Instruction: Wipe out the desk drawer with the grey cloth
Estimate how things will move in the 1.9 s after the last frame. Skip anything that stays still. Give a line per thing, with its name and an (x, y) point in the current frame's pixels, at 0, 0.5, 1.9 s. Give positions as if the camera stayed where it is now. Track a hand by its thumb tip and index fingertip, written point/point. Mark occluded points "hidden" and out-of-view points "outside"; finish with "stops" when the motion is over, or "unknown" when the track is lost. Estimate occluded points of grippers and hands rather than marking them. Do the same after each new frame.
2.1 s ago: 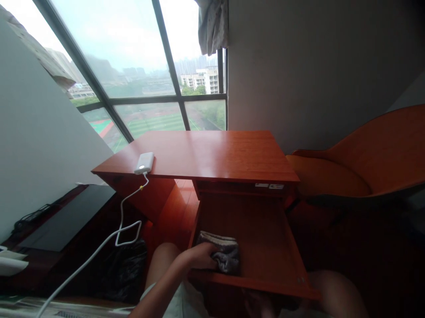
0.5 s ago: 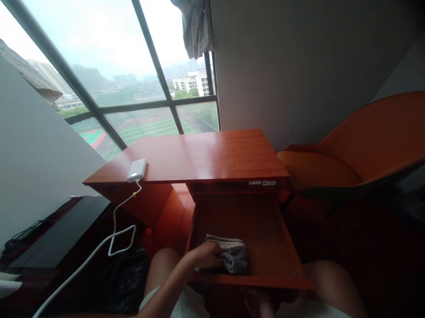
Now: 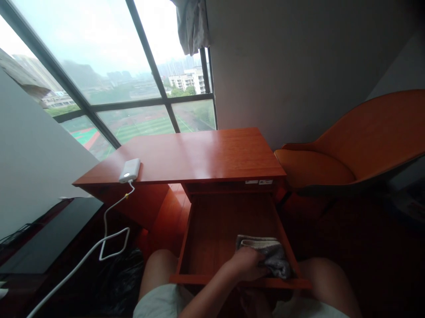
left hand: (268, 275)/(262, 269) (271, 275)/(271, 269) (272, 276)/(274, 272)

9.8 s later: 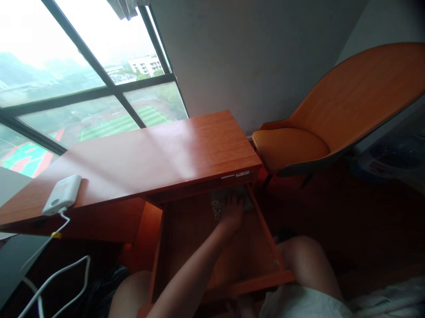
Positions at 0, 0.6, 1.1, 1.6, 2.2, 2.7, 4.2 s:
grey patterned cloth: (230, 202) (253, 262) (235, 250) (209, 228) (206, 210) (180, 219) (181, 221)
reddish wooden desk drawer: (212, 249) (214, 244) (217, 246) (220, 248) (223, 248) (221, 248) hidden
left hand: (242, 210)/(244, 197) (260, 282)/(264, 272) (236, 255)/(244, 249) (217, 241)/(222, 229) (203, 216)/(212, 213) (183, 223)/(187, 214) (176, 231)/(184, 218)

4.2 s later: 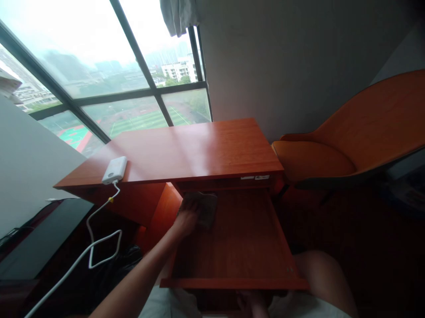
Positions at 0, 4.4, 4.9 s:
grey patterned cloth: (201, 209) (201, 269) (191, 233)
left hand: (195, 217)/(203, 207) (188, 284)/(201, 277) (191, 248)/(194, 249)

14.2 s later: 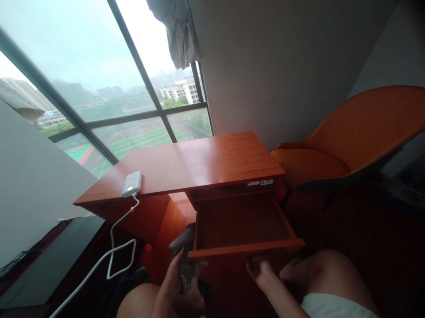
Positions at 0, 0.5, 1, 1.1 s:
grey patterned cloth: (187, 258) (187, 251) (237, 247) (249, 246)
left hand: (187, 248)/(193, 249) (200, 263)/(200, 241) (256, 260)/(254, 233) (271, 261)/(266, 232)

